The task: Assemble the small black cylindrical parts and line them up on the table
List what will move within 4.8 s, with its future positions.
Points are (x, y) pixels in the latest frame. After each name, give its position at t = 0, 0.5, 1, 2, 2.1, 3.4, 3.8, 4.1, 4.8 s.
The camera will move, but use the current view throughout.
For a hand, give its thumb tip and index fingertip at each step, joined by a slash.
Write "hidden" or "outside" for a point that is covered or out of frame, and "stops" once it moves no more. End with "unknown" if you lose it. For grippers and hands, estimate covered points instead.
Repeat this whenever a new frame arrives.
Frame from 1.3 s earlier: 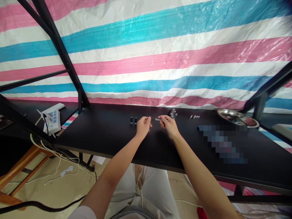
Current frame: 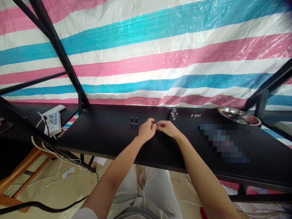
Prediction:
small black cylinder with clear end: (136, 121) (136, 121) (136, 121) hidden hidden (151, 123) (151, 124) (148, 124) (148, 121)
small clear tube: (155, 123) (173, 119) (172, 120) hidden hidden hidden hidden hidden hidden
left hand: (155, 125)/(155, 121) (156, 128)/(158, 129) (156, 128)/(158, 129) (142, 121)/(138, 112) (141, 121)/(136, 113) (154, 123)/(154, 124) (154, 123)/(152, 126) (152, 120)/(149, 129) (152, 120)/(150, 121)
right hand: (154, 127)/(157, 129) (170, 120)/(171, 122) (168, 120)/(170, 122) (173, 123)/(174, 125) (170, 122)/(171, 125) (159, 120)/(158, 120) (158, 121)/(157, 119) (158, 121)/(156, 120) (154, 130)/(154, 129)

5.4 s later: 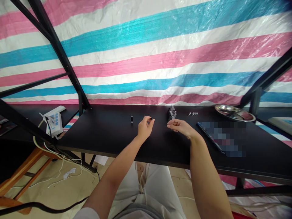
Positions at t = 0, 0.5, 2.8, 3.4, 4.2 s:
small black cylinder with clear end: (132, 119) (132, 119) (133, 118) (139, 119) (156, 124)
small black cylinder with clear end: (150, 120) (156, 125) hidden hidden hidden
left hand: (154, 120)/(152, 120) (160, 126)/(158, 125) (139, 118)/(126, 112) (142, 116)/(141, 116) (155, 124)/(155, 123)
right hand: (167, 126)/(168, 125) (173, 122)/(174, 123) (180, 117)/(181, 119) (167, 119)/(169, 125) (159, 121)/(159, 128)

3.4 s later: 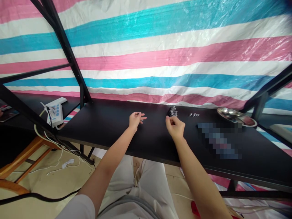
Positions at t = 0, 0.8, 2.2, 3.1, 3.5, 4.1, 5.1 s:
small black cylinder with clear end: (139, 116) (155, 121) (151, 119) (147, 116) (162, 120) hidden (168, 117)
left hand: (142, 113)/(141, 113) (154, 122)/(154, 120) (149, 115)/(149, 118) (149, 118)/(147, 117) (164, 124)/(163, 123) (171, 122)/(169, 122) (167, 118)/(168, 118)
right hand: (167, 117)/(168, 123) (159, 119)/(158, 125) (153, 123)/(154, 122) (167, 125)/(167, 124) (173, 123)/(174, 123) stops

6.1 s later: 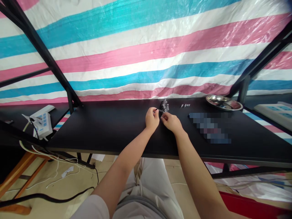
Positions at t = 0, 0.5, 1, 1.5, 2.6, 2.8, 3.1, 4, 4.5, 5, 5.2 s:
small black cylinder with clear end: (160, 111) (160, 111) (162, 112) (161, 112) (116, 110) (116, 111) stops
small black cylinder with clear end: hidden hidden hidden hidden hidden hidden hidden hidden hidden (157, 114) (151, 114)
left hand: (157, 111)/(157, 110) (157, 110)/(158, 109) (161, 112)/(162, 112) (161, 112)/(161, 112) (118, 112)/(118, 112) (118, 114)/(118, 114) (118, 116)/(118, 116) (149, 121)/(150, 113) (161, 118)/(164, 109) (157, 116)/(156, 115) (151, 115)/(151, 115)
right hand: (162, 118)/(161, 118) (161, 119)/(161, 118) (161, 116)/(162, 118) (160, 115)/(162, 117) (153, 117)/(150, 113) (157, 114)/(155, 111) (166, 115)/(166, 112) (165, 117)/(168, 116) (165, 116)/(167, 114) stops

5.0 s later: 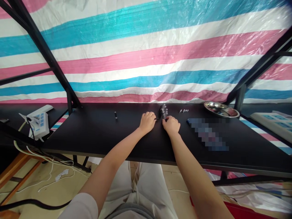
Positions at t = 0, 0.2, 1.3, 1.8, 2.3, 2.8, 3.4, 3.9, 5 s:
small black cylinder with clear end: (156, 119) (150, 118) (137, 116) (142, 116) (143, 119) (143, 120) (142, 120) (121, 115) (119, 116)
left hand: (156, 120)/(155, 119) (150, 119)/(150, 119) (137, 116)/(137, 115) (139, 117)/(142, 114) (141, 120)/(143, 119) (141, 120)/(141, 120) (141, 120)/(141, 119) (120, 112)/(121, 112) (118, 114)/(118, 113)
right hand: (164, 120)/(166, 119) (164, 119)/(165, 119) (145, 121)/(145, 122) (147, 121)/(147, 122) (147, 122)/(147, 122) (146, 122)/(146, 123) (145, 122)/(145, 123) (143, 122)/(142, 122) (144, 121)/(143, 122)

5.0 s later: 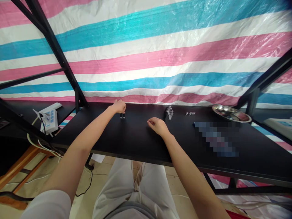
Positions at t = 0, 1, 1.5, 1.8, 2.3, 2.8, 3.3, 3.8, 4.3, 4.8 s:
small black cylinder with clear end: hidden hidden hidden hidden (155, 119) (144, 120) (143, 118) (147, 120) (149, 123) (144, 121)
left hand: (124, 114)/(123, 113) (143, 107)/(142, 109) (158, 122)/(163, 112) (164, 121)/(169, 113) (154, 121)/(154, 120) (145, 121)/(145, 120) (144, 119)/(145, 118) (146, 121)/(147, 119) (147, 125)/(147, 123) (140, 117)/(141, 115)
right hand: (148, 122)/(148, 123) (155, 116)/(154, 118) (173, 120)/(176, 116) (170, 122)/(173, 119) (169, 120)/(171, 119) (167, 119)/(167, 120) (153, 122)/(153, 123) (153, 122)/(153, 123) (152, 124)/(150, 124) (144, 123)/(146, 124)

